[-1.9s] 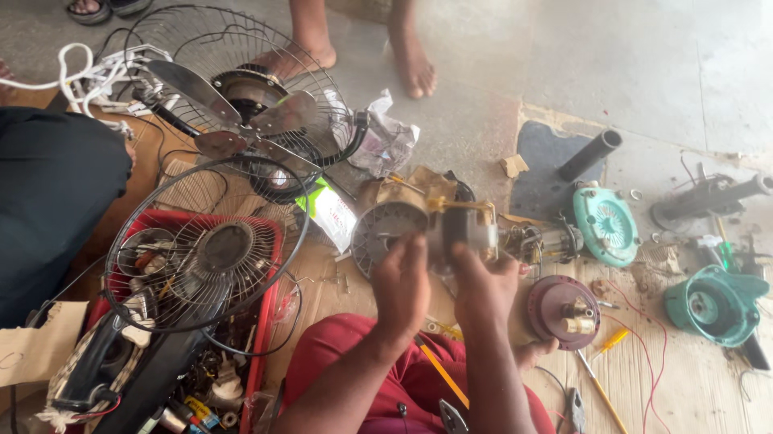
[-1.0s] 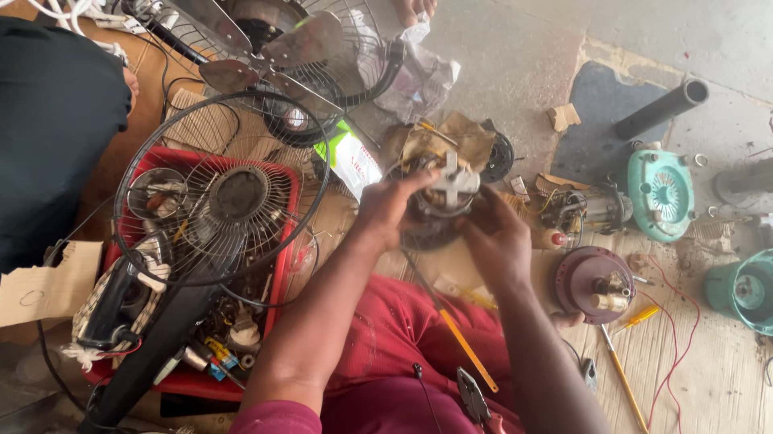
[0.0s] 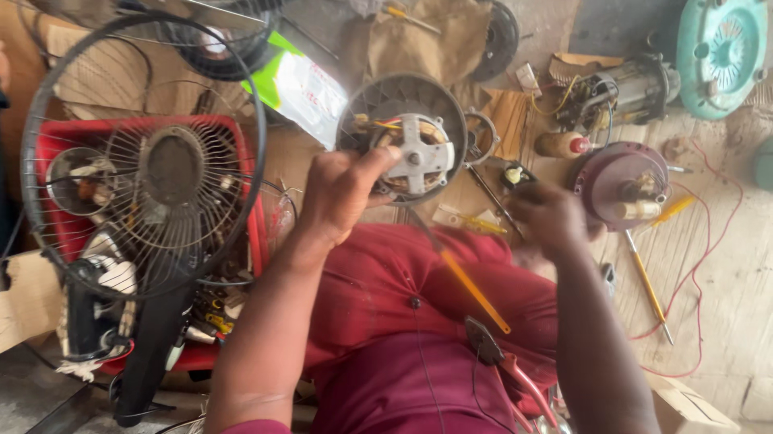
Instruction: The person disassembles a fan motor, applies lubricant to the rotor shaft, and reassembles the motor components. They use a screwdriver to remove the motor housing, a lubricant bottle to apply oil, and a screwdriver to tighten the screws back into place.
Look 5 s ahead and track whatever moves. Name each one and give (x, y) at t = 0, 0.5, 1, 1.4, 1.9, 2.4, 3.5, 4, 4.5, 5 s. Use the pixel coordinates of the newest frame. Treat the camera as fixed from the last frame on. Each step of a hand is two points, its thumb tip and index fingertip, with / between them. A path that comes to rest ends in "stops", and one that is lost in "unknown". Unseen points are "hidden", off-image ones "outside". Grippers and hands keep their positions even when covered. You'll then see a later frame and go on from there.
left hand: (385, 152)/(396, 157) (334, 194)/(343, 187) (508, 259)/(498, 232) (351, 240)/(362, 231) (335, 175)/(325, 176) (344, 182)/(338, 181) (423, 265)/(419, 243) (372, 243)/(361, 220) (401, 207)/(363, 152) (436, 185)/(383, 92)
right hand: (508, 204)/(508, 195) (475, 219)/(472, 214) (478, 259)/(481, 231) (467, 233)/(482, 229) (473, 245)/(461, 235) (434, 235)/(426, 226) (443, 278)/(439, 261) (478, 194)/(475, 182) (456, 181)/(458, 168) (449, 190)/(455, 173)

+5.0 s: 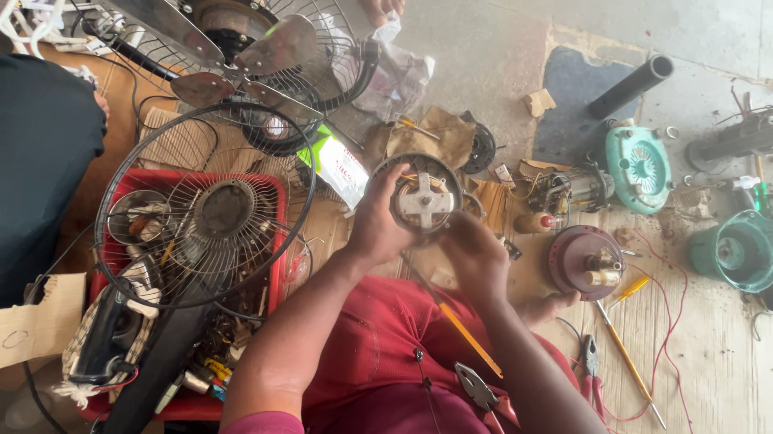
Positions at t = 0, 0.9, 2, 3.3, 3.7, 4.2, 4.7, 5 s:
left hand: (436, 232)/(401, 162) (379, 213)/(357, 181) (351, 228)/(348, 231) (371, 195)/(371, 198) (363, 194)/(364, 197) (369, 187)/(370, 190) (382, 183)/(380, 186) (387, 178)/(382, 182)
right hand: (445, 239)/(450, 225) (449, 223)/(456, 208) (455, 234)/(457, 221) (447, 159)/(446, 142) (382, 178)/(392, 173) (393, 162)/(391, 169) stops

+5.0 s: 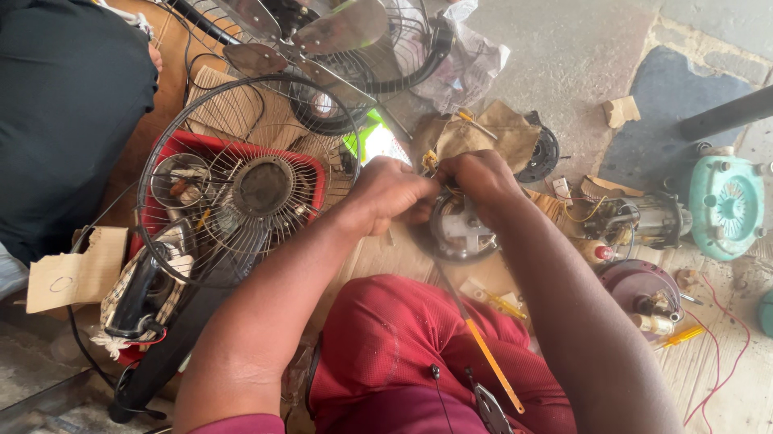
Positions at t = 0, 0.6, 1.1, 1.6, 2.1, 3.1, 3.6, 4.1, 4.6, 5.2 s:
fan motor with silver cross bracket: (464, 224) (467, 220) (469, 213) (470, 217) (473, 203) (486, 166) (492, 166) (484, 206) stops
left hand: (436, 189)/(430, 192) (448, 187)/(445, 194) (437, 191)/(441, 185) (439, 197)/(441, 188) (445, 181)/(443, 175) (450, 133)/(450, 134) (462, 138)/(465, 140) (452, 189)/(450, 183) (447, 196)/(447, 182) (440, 191)/(435, 178)
right hand: (447, 168)/(441, 177) (459, 146)/(449, 154) (534, 199)/(525, 191) (496, 251)/(499, 239) (497, 234)/(505, 219) (522, 171)/(522, 166) (529, 173)/(528, 168) (508, 226)/(515, 213) (507, 240)/(519, 225) (510, 249)/(516, 234)

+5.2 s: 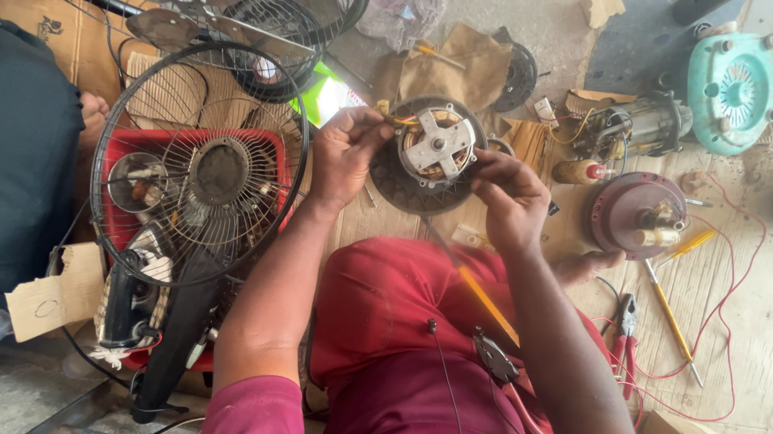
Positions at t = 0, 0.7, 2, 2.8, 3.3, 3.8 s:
left hand: (390, 132)/(382, 118) (388, 133)/(382, 119) (393, 141)/(369, 87) (397, 141)/(369, 82) (397, 138)/(383, 91) (409, 143)/(399, 114)
right hand: (479, 182)/(482, 164) (472, 172)/(473, 156) (473, 172)/(474, 159) (475, 170)/(476, 157) (475, 165)/(478, 142) (460, 162)/(453, 156)

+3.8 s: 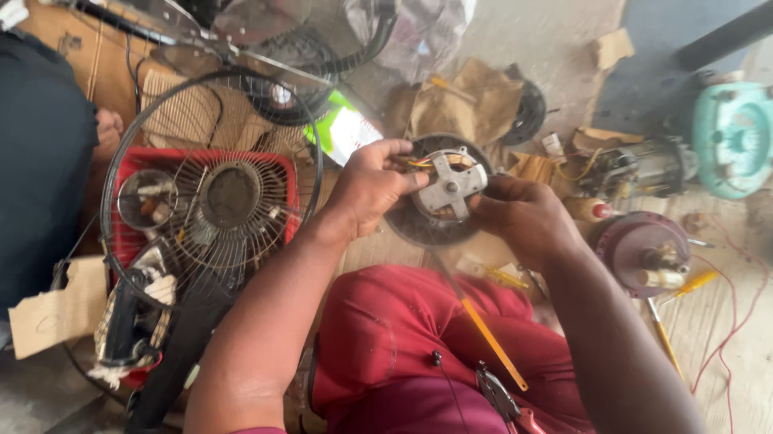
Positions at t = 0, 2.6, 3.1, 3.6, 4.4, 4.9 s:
right hand: (475, 198)/(467, 191) (530, 285)/(528, 281) stops

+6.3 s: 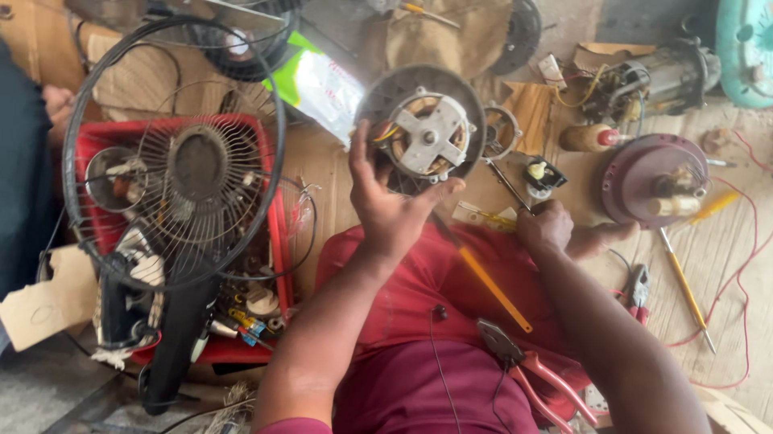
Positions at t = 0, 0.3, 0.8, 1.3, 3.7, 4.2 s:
fan motor with silver cross bracket: (428, 136) (434, 137) (427, 129) (432, 120) hidden hidden
left hand: (457, 185)/(362, 125) (439, 192)/(358, 120) (422, 169)/(413, 155) (453, 129)/(416, 104) unknown
right hand: (523, 211)/(535, 212) (515, 219)/(522, 216) (499, 210)/(503, 207) (550, 195)/(547, 192) outside unknown

